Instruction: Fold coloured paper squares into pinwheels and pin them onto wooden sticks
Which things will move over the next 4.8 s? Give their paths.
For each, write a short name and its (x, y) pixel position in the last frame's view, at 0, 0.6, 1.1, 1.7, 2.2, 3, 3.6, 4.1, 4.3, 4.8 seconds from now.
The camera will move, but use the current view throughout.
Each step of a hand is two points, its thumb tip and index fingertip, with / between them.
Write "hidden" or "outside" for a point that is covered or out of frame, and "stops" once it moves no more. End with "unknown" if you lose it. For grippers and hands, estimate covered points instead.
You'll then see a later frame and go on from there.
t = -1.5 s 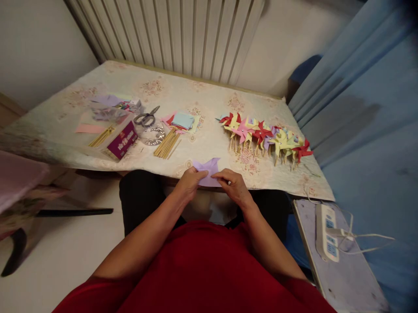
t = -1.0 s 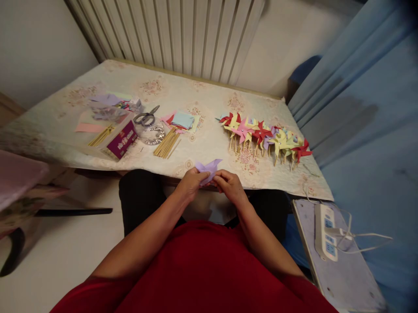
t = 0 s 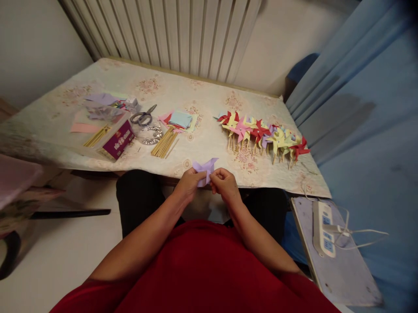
lilac paper pinwheel: (206, 170) (206, 171) (206, 172) (207, 172) (210, 176) (209, 181) (208, 173) stops
left hand: (209, 174)/(209, 173) (209, 175)/(209, 174) (209, 175)/(208, 173) (208, 174)/(209, 172) (210, 179)/(210, 177) (210, 183)/(210, 183) (211, 176)/(210, 172) stops
right hand: (209, 175)/(213, 179) (211, 177)/(213, 180) (209, 176)/(212, 180) (218, 170)/(220, 175) (224, 166)/(220, 164) (212, 182)/(214, 184) (211, 173)/(214, 176) (210, 173)/(212, 176) (210, 173)/(211, 176) (216, 173)/(216, 169)

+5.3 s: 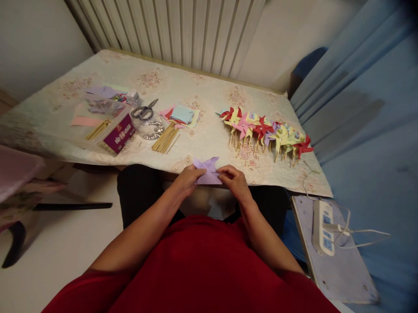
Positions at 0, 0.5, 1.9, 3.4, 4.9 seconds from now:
right hand: (218, 176)/(216, 172) (215, 180)/(210, 178) (215, 177)/(215, 178) (214, 176)/(214, 179) (208, 171)/(210, 173)

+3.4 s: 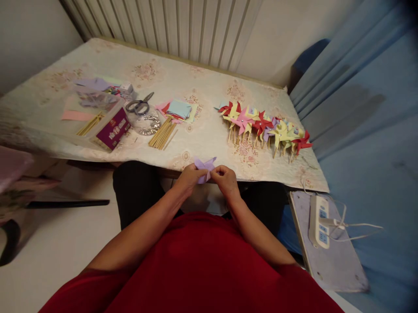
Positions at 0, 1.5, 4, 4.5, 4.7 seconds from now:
lilac paper pinwheel: (206, 169) (205, 165) hidden (191, 132) (191, 132)
right hand: (212, 173)/(212, 176) (206, 167)/(209, 169) (159, 111)/(158, 112) (207, 152)/(206, 155) (206, 153)/(205, 156)

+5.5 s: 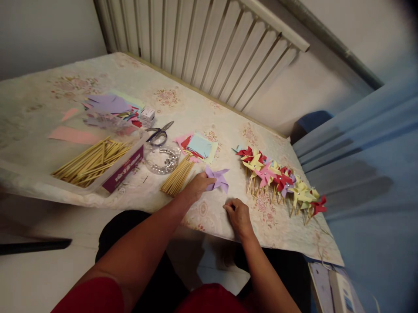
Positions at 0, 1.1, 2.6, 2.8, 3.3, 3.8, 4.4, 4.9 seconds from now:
right hand: (227, 205)/(227, 209) (230, 207)/(227, 209) (221, 181)/(219, 183) stops

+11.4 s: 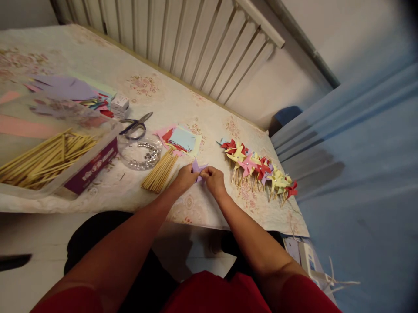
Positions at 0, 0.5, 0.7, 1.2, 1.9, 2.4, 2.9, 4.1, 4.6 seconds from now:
lilac paper pinwheel: (198, 170) (198, 170) (198, 169) (198, 169) (200, 169) (200, 170) (201, 172) (204, 178) (216, 190)
left hand: (199, 174)/(199, 175) (198, 174)/(198, 175) (199, 173)/(199, 174) (199, 173)/(199, 174) (201, 173)/(202, 171) (202, 174)/(202, 172) (202, 176)/(202, 174) (205, 180)/(204, 178) (203, 187)/(200, 190)
right hand: (202, 174)/(202, 176) (202, 173)/(202, 176) (202, 173)/(202, 176) (202, 173)/(202, 175) (202, 173)/(204, 174) (202, 175)/(204, 176) (202, 175)/(205, 176) (204, 181)/(208, 184) (218, 190)/(221, 192)

